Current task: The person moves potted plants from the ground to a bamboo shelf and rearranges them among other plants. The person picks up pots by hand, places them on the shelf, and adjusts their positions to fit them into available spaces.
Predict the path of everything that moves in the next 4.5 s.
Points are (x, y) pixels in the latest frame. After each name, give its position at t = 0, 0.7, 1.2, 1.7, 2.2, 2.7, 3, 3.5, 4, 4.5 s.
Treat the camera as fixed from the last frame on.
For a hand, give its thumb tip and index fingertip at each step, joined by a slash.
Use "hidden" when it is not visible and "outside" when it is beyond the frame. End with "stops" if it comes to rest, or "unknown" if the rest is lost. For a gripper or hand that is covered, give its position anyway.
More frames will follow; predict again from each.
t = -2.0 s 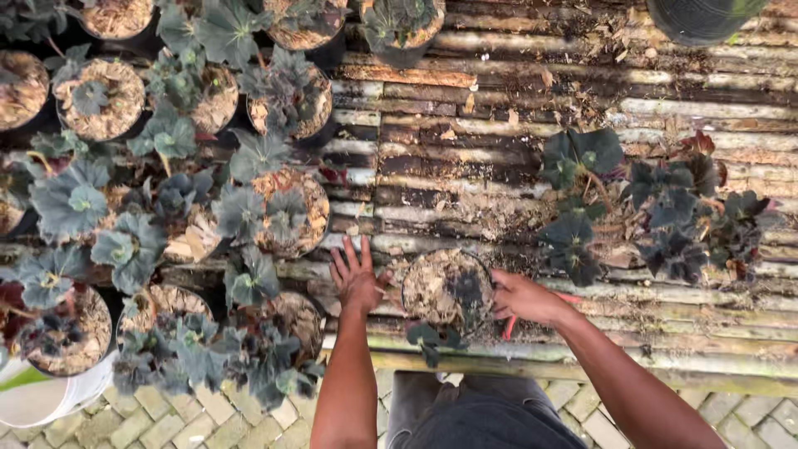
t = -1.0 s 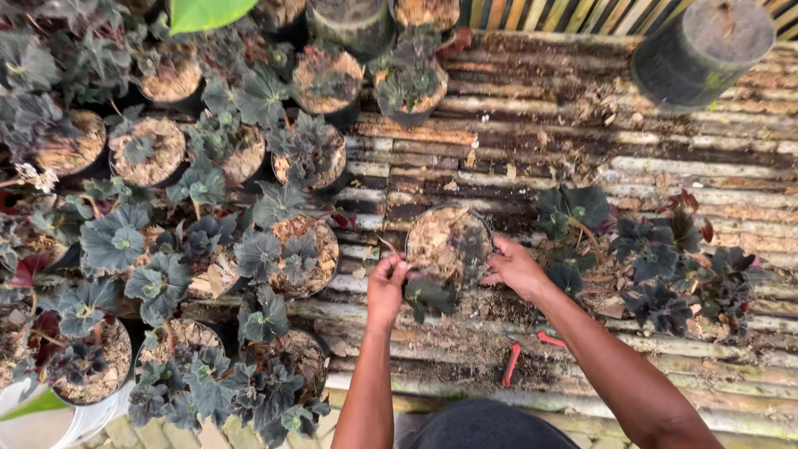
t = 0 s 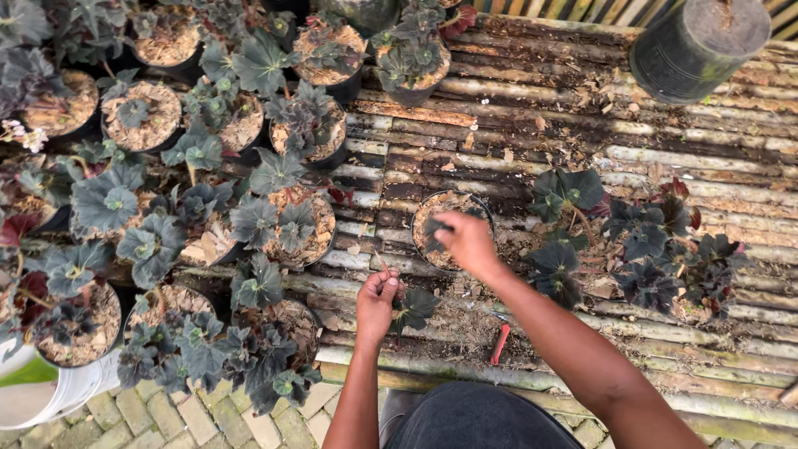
dark green leaf with stem: (413, 307) (405, 287) (404, 273) (403, 262) (402, 251) (394, 262) (391, 261) (388, 257) (391, 256) (395, 255)
potted dark begonia with orange wood chips: outside outside outside outside (538, 73) (441, 145) (416, 153) (409, 135) (411, 150) (406, 146)
left hand: (394, 277)/(397, 273) (385, 261)/(386, 260) (385, 228)/(384, 228) (381, 244)/(380, 244) (386, 251)/(385, 248) stops
right hand: (437, 233)/(430, 220) (502, 127)/(500, 121) outside (474, 1)/(473, 8) (579, 93)/(579, 81) (481, 138)/(471, 130) (463, 136)/(456, 131) (458, 108)/(446, 109) (453, 150)/(447, 135) (464, 153)/(458, 128)

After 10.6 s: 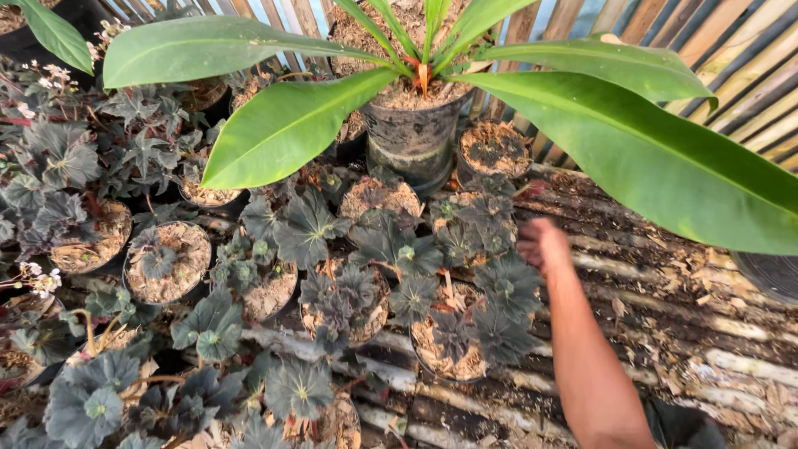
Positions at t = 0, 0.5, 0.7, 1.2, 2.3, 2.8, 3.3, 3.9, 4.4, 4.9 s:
potted begonia with large green leaves: hidden hidden hidden outside outside (427, 446) outside outside outside outside
right hand: (540, 219)/(531, 221) (502, 240)/(496, 224) (504, 235)/(498, 229) outside outside outside outside outside outside outside

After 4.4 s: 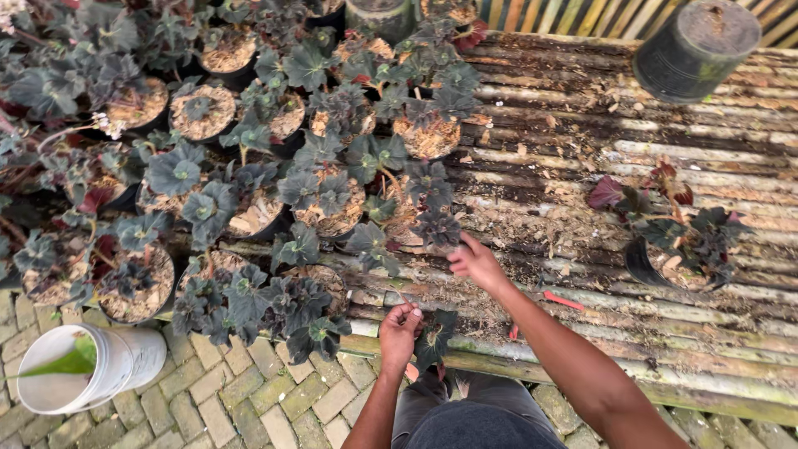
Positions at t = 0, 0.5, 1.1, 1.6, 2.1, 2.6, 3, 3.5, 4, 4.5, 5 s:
dark green leaf with stem: (435, 338) (521, 325) (580, 327) (580, 327) (580, 327) (580, 327) (580, 327) (576, 328) (593, 207) (552, 322) outside
potted begonia with dark and reddish leaves: (682, 251) (682, 251) (680, 255) (507, 332) (402, 317) (397, 319) (401, 319) (390, 315) stops
purple-red leaf: (605, 193) (605, 193) (605, 193) (605, 193) (605, 193) (605, 193) (605, 193) (605, 193) (607, 188) (526, 307) outside
left hand: (417, 310)/(418, 307) (478, 305)/(478, 298) (438, 307)/(439, 303) (394, 316)/(420, 280) (324, 269)/(336, 249) (318, 301)/(312, 281) (376, 314)/(376, 296) (478, 363)/(477, 350) (506, 403)/(500, 390) (490, 440)/(480, 426) outside
right hand: (458, 251)/(460, 238) (528, 327)/(526, 318) (684, 289)/(679, 287) (553, 354)/(541, 346) (437, 338)/(453, 316) (435, 340)/(432, 317) (438, 344)/(440, 313) (572, 329)/(583, 305) (591, 213)/(608, 195) (546, 319)/(543, 298) outside

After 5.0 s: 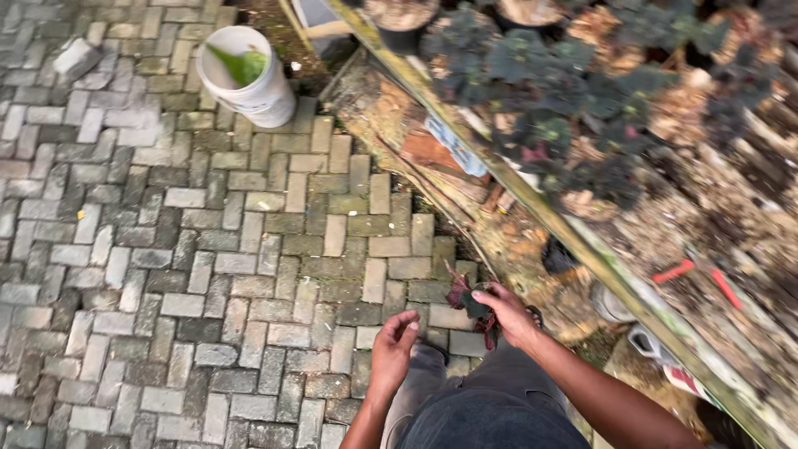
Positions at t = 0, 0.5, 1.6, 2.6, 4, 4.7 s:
dark green leaf with stem: (476, 303) (372, 214) (184, 34) hidden hidden hidden
purple-red leaf: (459, 293) (360, 208) (185, 48) hidden hidden hidden
left hand: (416, 324)/(416, 313) (293, 297)/(297, 291) (244, 232)/(250, 244) outside (699, 379)/(690, 368) (696, 355)/(689, 345)
right hand: (475, 291)/(477, 294) (370, 205)/(371, 207) (346, 309)/(351, 309) outside outside outside

